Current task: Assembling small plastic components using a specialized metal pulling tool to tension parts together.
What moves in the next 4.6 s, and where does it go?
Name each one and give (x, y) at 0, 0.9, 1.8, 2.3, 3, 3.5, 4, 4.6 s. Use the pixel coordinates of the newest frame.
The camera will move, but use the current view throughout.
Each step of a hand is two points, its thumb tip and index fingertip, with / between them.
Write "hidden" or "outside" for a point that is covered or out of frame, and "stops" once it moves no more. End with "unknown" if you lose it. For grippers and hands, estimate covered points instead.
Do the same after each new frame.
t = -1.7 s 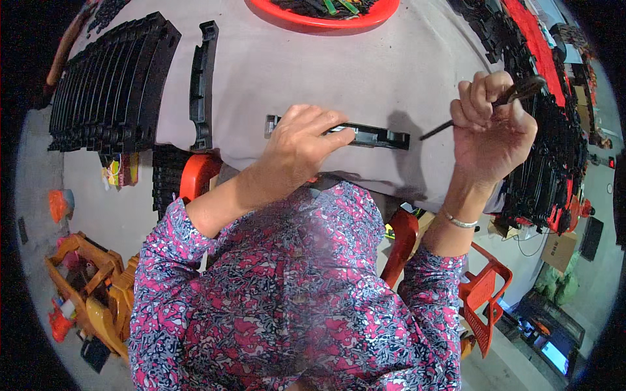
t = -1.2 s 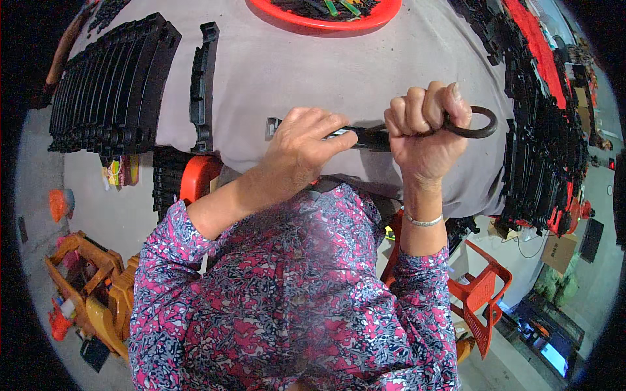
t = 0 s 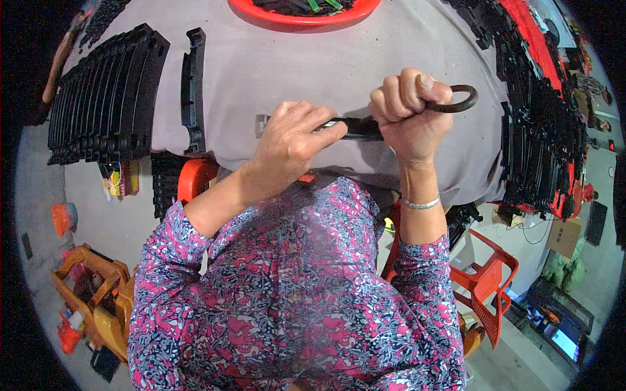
metal pulling tool with loop handle: (436, 107) (440, 103) (426, 117) (456, 118) (407, 118) (389, 110) (376, 116) (435, 109)
long black plastic bracket: (344, 126) (346, 126) (343, 123) (342, 127) (317, 125) (320, 121) (315, 122) (348, 125)
left hand: (322, 139)/(338, 127) (323, 139)/(340, 126) (321, 137)/(342, 124) (319, 140)/(338, 127) (316, 138)/(328, 127) (310, 134)/(325, 122) (306, 136)/(321, 124) (327, 138)/(340, 125)
right hand: (425, 72)/(420, 109) (439, 78)/(427, 109) (415, 85)/(409, 115) (455, 89)/(436, 118) (444, 89)/(392, 113) (386, 86)/(383, 117) (380, 86)/(374, 119) (439, 84)/(419, 113)

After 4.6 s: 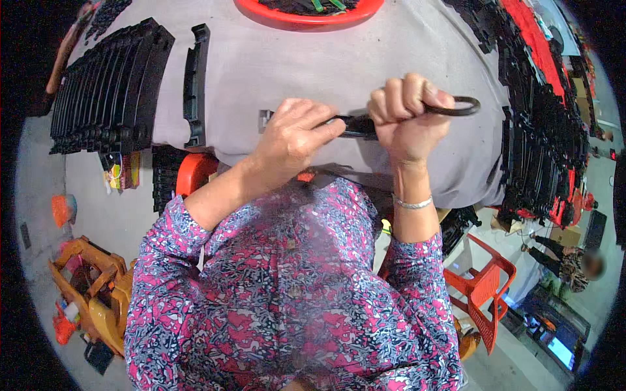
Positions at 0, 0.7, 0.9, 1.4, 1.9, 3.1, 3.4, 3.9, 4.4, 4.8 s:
metal pulling tool with loop handle: (434, 109) (439, 116) (438, 117) (438, 112) (438, 106) (334, 169) (484, 139) (439, 76) (420, 63) (431, 69)
long black plastic bracket: (346, 124) (345, 123) (344, 124) (345, 124) (344, 121) (330, 119) (332, 116) (332, 128) (339, 121) (338, 122)
left hand: (326, 137)/(338, 124) (321, 136)/(339, 124) (325, 135)/(339, 126) (320, 135)/(340, 125) (324, 132)/(339, 122) (313, 100)/(336, 71) (336, 146)/(329, 82) (338, 154)/(339, 98) (335, 170)/(353, 135) (325, 168)/(351, 142)
right hand: (439, 84)/(419, 114) (441, 90)/(424, 119) (437, 87)/(423, 118) (438, 87)/(422, 116) (445, 86)/(421, 112) (345, 170)/(338, 174) (500, 131)/(466, 152) (450, 44)/(425, 81) (425, 31)/(410, 72) (435, 37)/(419, 71)

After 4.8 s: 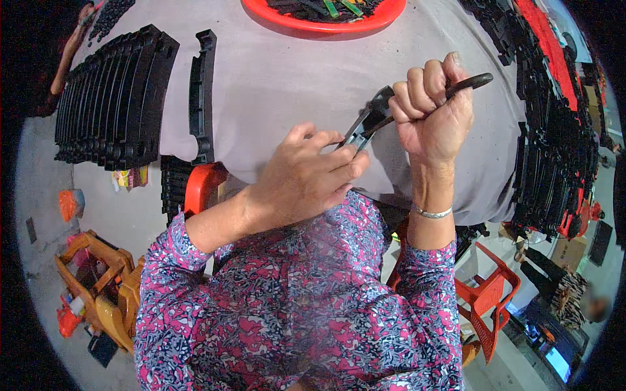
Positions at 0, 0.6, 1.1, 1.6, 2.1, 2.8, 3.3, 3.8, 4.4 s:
metal pulling tool with loop handle: (452, 90) (449, 90) (440, 94) (438, 116) (433, 73) (440, 102) stops
long black plastic bracket: (354, 140) (352, 145) (352, 146) (346, 135) (355, 129) (338, 135) (339, 133) (320, 111) (312, 114)
left hand: (339, 185)/(367, 162) (337, 187)/(366, 163) (339, 188)/(360, 167) (327, 178)/(352, 154) (332, 183)/(356, 149) (319, 179)/(332, 133) (320, 175)/(335, 132) (305, 160)/(301, 106) (314, 162)/(302, 103)
right hand: (459, 58)/(441, 93) (450, 60)/(440, 98) (440, 65)/(428, 100) (488, 52)/(476, 73) (434, 78)/(437, 80) (334, 141)/(350, 130) (331, 135)/(352, 122) (322, 118)/(335, 103) (309, 140)/(326, 113)

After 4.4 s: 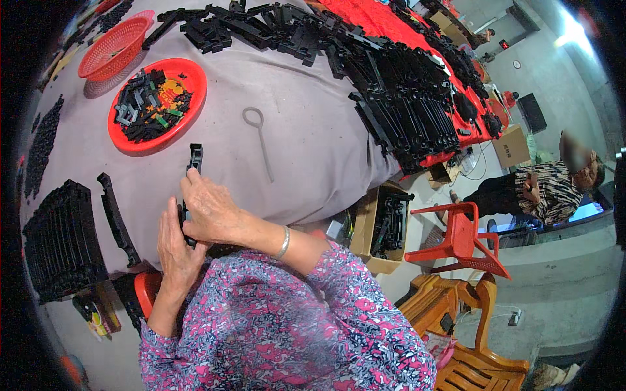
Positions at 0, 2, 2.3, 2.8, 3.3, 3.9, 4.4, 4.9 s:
long black plastic bracket: (184, 200) (126, 208) stops
left hand: (204, 233)/(172, 196) (259, 279)/(253, 261) (253, 271)/(250, 254) (244, 259)/(245, 242) (243, 263)/(246, 243) (243, 260)/(245, 245) (236, 264)/(240, 251) (231, 259)/(232, 257)
right hand: (192, 219)/(192, 195) (134, 139)/(134, 137) (166, 77)/(167, 75) (158, 92)/(159, 84) (171, 72)/(173, 73) (149, 94)/(149, 91) (151, 103)/(154, 95) (152, 101)/(161, 98)

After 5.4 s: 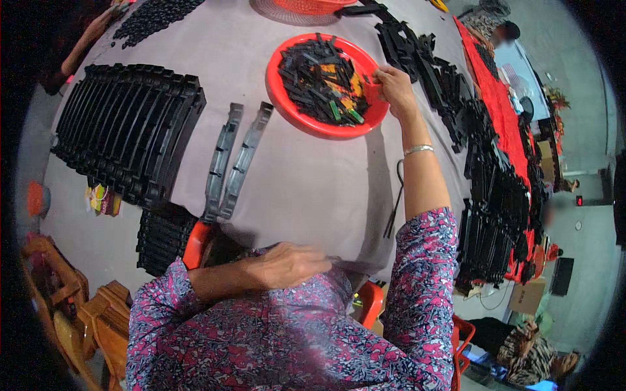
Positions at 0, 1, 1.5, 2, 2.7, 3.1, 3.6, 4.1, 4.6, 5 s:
bunch of small yellow-green plastic bits: (378, 77) (402, 71) (484, 164) (516, 234) (510, 238) (514, 239) (510, 246) (512, 239) (507, 195) hidden
left hand: (312, 276)/(327, 266) (309, 278)/(320, 272) (309, 275)/(321, 271) (307, 277)/(319, 273) (310, 279)/(319, 277) (308, 280)/(318, 277) (307, 280)/(318, 277) (307, 281)/(319, 278) (309, 283)/(321, 279) (311, 282)/(325, 276)
right hand: (374, 70)/(370, 73) (405, 65)/(402, 71) (501, 170)/(493, 153) (536, 252)/(522, 233) (529, 249)/(520, 234) (533, 254)/(519, 239) (529, 266)/(518, 248) (534, 259)/(520, 239) (509, 178)/(500, 172) (399, 102)/(396, 102)

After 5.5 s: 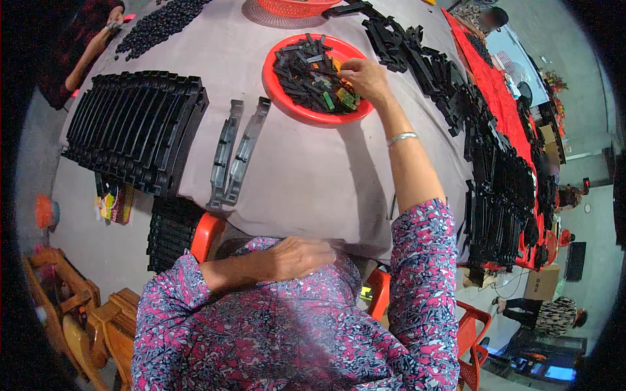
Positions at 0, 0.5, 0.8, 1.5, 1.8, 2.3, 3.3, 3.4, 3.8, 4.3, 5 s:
right hand: (338, 74)/(341, 70) (315, 81)/(322, 74) (313, 83)/(322, 75) (336, 80)/(349, 80) (340, 82)/(352, 82) (334, 101)/(339, 97) (313, 71)/(307, 58) (306, 81)/(303, 66) (287, 90)/(299, 74) (306, 57)/(304, 50) (301, 64)/(303, 57)

